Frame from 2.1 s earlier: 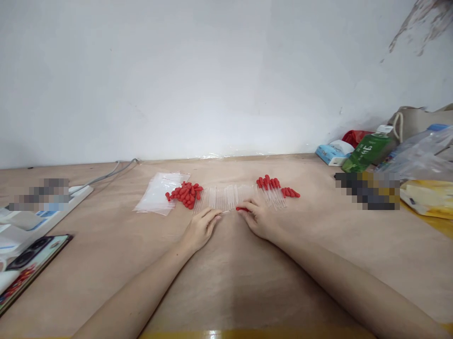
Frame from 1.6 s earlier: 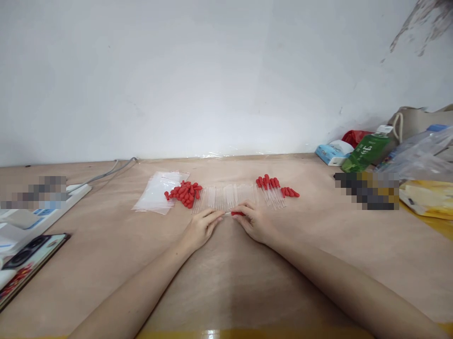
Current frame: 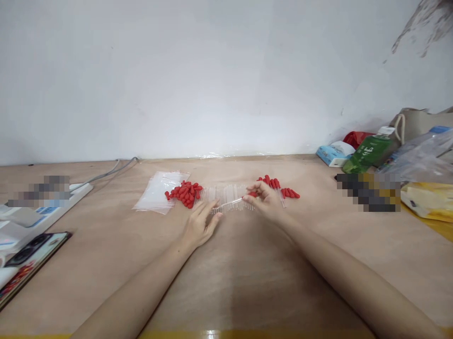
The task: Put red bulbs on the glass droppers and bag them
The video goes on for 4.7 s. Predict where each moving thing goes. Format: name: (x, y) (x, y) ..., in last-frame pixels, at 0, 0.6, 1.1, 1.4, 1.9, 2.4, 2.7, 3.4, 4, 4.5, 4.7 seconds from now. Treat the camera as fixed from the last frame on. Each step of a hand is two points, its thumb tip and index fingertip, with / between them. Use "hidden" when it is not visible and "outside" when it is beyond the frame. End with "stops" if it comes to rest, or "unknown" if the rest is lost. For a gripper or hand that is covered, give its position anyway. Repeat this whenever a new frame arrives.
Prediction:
red rubber bulb: (253, 194) (273, 177) hidden hidden hidden hidden hidden hidden hidden hidden hidden
clear glass dropper tube: (231, 202) (277, 191) hidden hidden hidden hidden hidden hidden hidden hidden hidden
red rubber bulb: (296, 196) (296, 194) (296, 193) (296, 193) (296, 193) (290, 187) (287, 183) (240, 217) stops
clear glass dropper tube: hidden hidden hidden hidden (212, 197) (224, 214) (223, 215) (226, 217) (228, 220) stops
left hand: (219, 215)/(221, 201) (215, 211)/(216, 204) (208, 202)/(206, 200) (212, 193)/(205, 195) (210, 191)/(205, 194) (220, 219)/(225, 214) (221, 218)/(224, 215) (223, 221)/(228, 217) (223, 224)/(231, 220) (227, 226)/(234, 221) (228, 226)/(236, 219)
right hand: (245, 198)/(247, 190) (267, 177)/(271, 178) (288, 187)/(290, 187) (290, 191)/(290, 189) (290, 190)/(294, 189) unknown

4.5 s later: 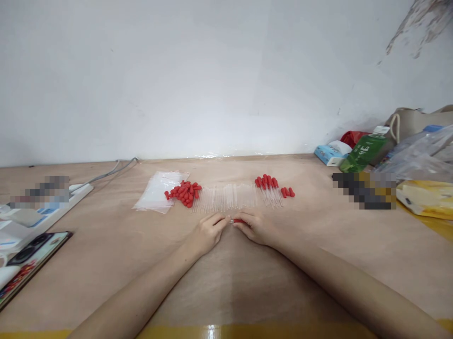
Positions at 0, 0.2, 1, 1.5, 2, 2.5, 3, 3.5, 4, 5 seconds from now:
red rubber bulb: (238, 221) (238, 218) (275, 176) hidden hidden hidden hidden hidden hidden hidden
clear glass dropper tube: (227, 220) (228, 218) (277, 190) hidden hidden hidden hidden hidden hidden hidden
red rubber bulb: (292, 192) (292, 192) (292, 192) (292, 192) (293, 192) (286, 173) (248, 214) (246, 218) (247, 222) (269, 171)
clear glass dropper tube: hidden hidden hidden hidden (217, 195) (224, 200) (231, 213) (232, 217) (233, 220) (267, 190)
left hand: (225, 224)/(233, 220) (227, 224)/(234, 217) (214, 202)/(211, 197) (211, 197)/(206, 194) (216, 191)/(209, 193) (221, 200)/(219, 202) (226, 215)/(231, 213) (224, 219)/(235, 215) (226, 223)/(238, 219) (225, 213)/(227, 209)
right hand: (237, 224)/(231, 224) (238, 221)/(230, 218) (270, 175)/(270, 174) (290, 187)/(294, 191) (290, 188)/(296, 195) (280, 177)/(280, 173) (246, 216)/(239, 212) (245, 219)/(238, 218) (243, 224)/(237, 222) (263, 174)/(264, 171)

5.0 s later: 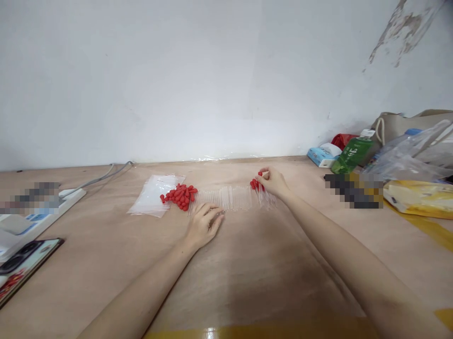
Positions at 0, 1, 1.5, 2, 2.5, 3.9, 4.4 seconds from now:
red rubber bulb: hidden (280, 190) (280, 190) (281, 190) (284, 188) (241, 215) (241, 217)
clear glass dropper tube: hidden hidden hidden (251, 196) (220, 208) (227, 215) (228, 218)
left hand: (221, 216)/(223, 212) (220, 209)/(219, 208) (253, 197)/(248, 195) (251, 191)/(245, 192) (209, 210)/(212, 211) (212, 218)/(227, 213) (215, 221)/(228, 217)
right hand: (257, 177)/(259, 174) (278, 192)/(283, 194) (278, 191)/(282, 194) (280, 192)/(282, 195) (282, 190)/(280, 188) (242, 217)/(236, 216) (241, 220)/(235, 219)

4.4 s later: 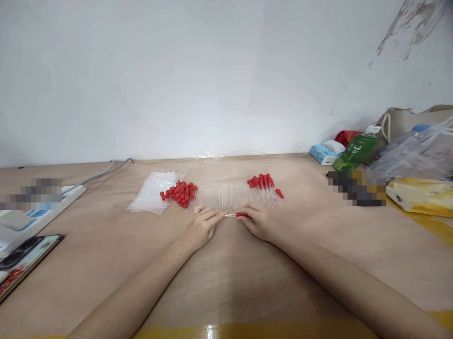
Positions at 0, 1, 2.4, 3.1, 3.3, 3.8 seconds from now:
red rubber bulb: (241, 215) (266, 167) hidden hidden hidden hidden
clear glass dropper tube: (228, 216) (263, 187) hidden hidden hidden hidden
red rubber bulb: (280, 193) (280, 193) (280, 192) (265, 189) (256, 201) (237, 214)
clear glass dropper tube: hidden hidden (249, 193) (222, 210) (221, 212) (223, 214)
left hand: (215, 218)/(228, 214) (219, 214)/(222, 205) (253, 194)/(248, 191) (214, 212)/(221, 210) (213, 215)/(220, 213) (216, 216)/(221, 216)
right hand: (241, 218)/(236, 217) (259, 166)/(259, 169) (278, 194)/(281, 196) (262, 194)/(261, 186) (244, 205)/(252, 204) (238, 216)/(234, 215)

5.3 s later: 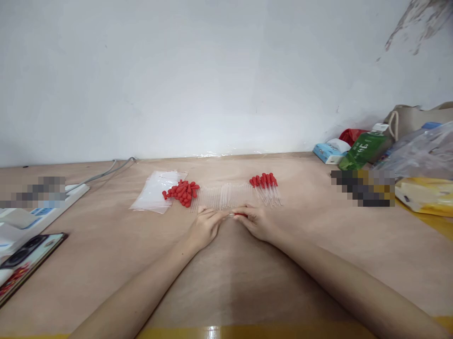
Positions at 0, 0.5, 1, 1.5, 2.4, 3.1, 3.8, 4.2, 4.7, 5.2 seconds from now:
red rubber bulb: (239, 215) (269, 167) hidden hidden hidden hidden hidden hidden hidden hidden
clear glass dropper tube: (226, 215) (268, 186) hidden hidden hidden hidden hidden hidden hidden hidden
red rubber bulb: hidden hidden hidden hidden (183, 193) (222, 216) (225, 223) (225, 225) (243, 191) (252, 182)
clear glass dropper tube: hidden hidden hidden (250, 196) (244, 203) (236, 215) (238, 221) (239, 224) (255, 202) (259, 196)
left hand: (222, 218)/(232, 214) (223, 213)/(224, 209) (222, 214)/(224, 211) (204, 202)/(201, 198) (188, 194)/(190, 190) (226, 219)/(223, 212) (227, 224)/(231, 225) (230, 228)/(232, 227) (223, 221)/(227, 213) (224, 222)/(227, 221)
right hand: (237, 217)/(232, 216) (263, 168)/(262, 165) (253, 183)/(256, 185) (249, 196)/(254, 199) (251, 211)/(246, 206) (244, 218)/(240, 217) (243, 220)/(242, 223) (240, 223)/(241, 228) (254, 202)/(257, 211) (258, 185)/(263, 193)

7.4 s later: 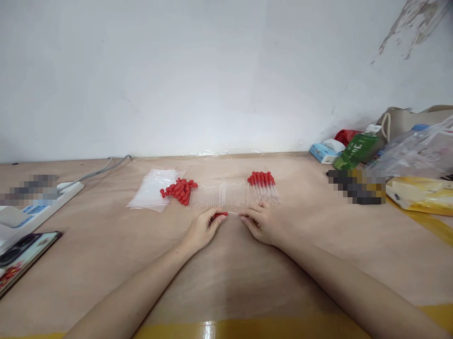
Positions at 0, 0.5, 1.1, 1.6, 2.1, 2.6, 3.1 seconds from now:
red rubber bulb: (222, 214) (225, 221) (224, 219) (240, 177) (247, 179) stops
clear glass dropper tube: (238, 215) (238, 219) (238, 221) (246, 190) (252, 192) hidden hidden
left hand: (225, 216)/(227, 215) (228, 223)/(231, 224) (226, 221)/(229, 215) (221, 219)/(225, 211) (222, 219)/(225, 216) (217, 212)/(218, 209) (184, 192)/(176, 190)
right hand: (244, 219)/(239, 217) (243, 219)/(239, 221) (240, 220)/(242, 224) (246, 185)/(247, 192) (250, 186)/(253, 189) (247, 190)/(250, 194) (246, 190)/(248, 195)

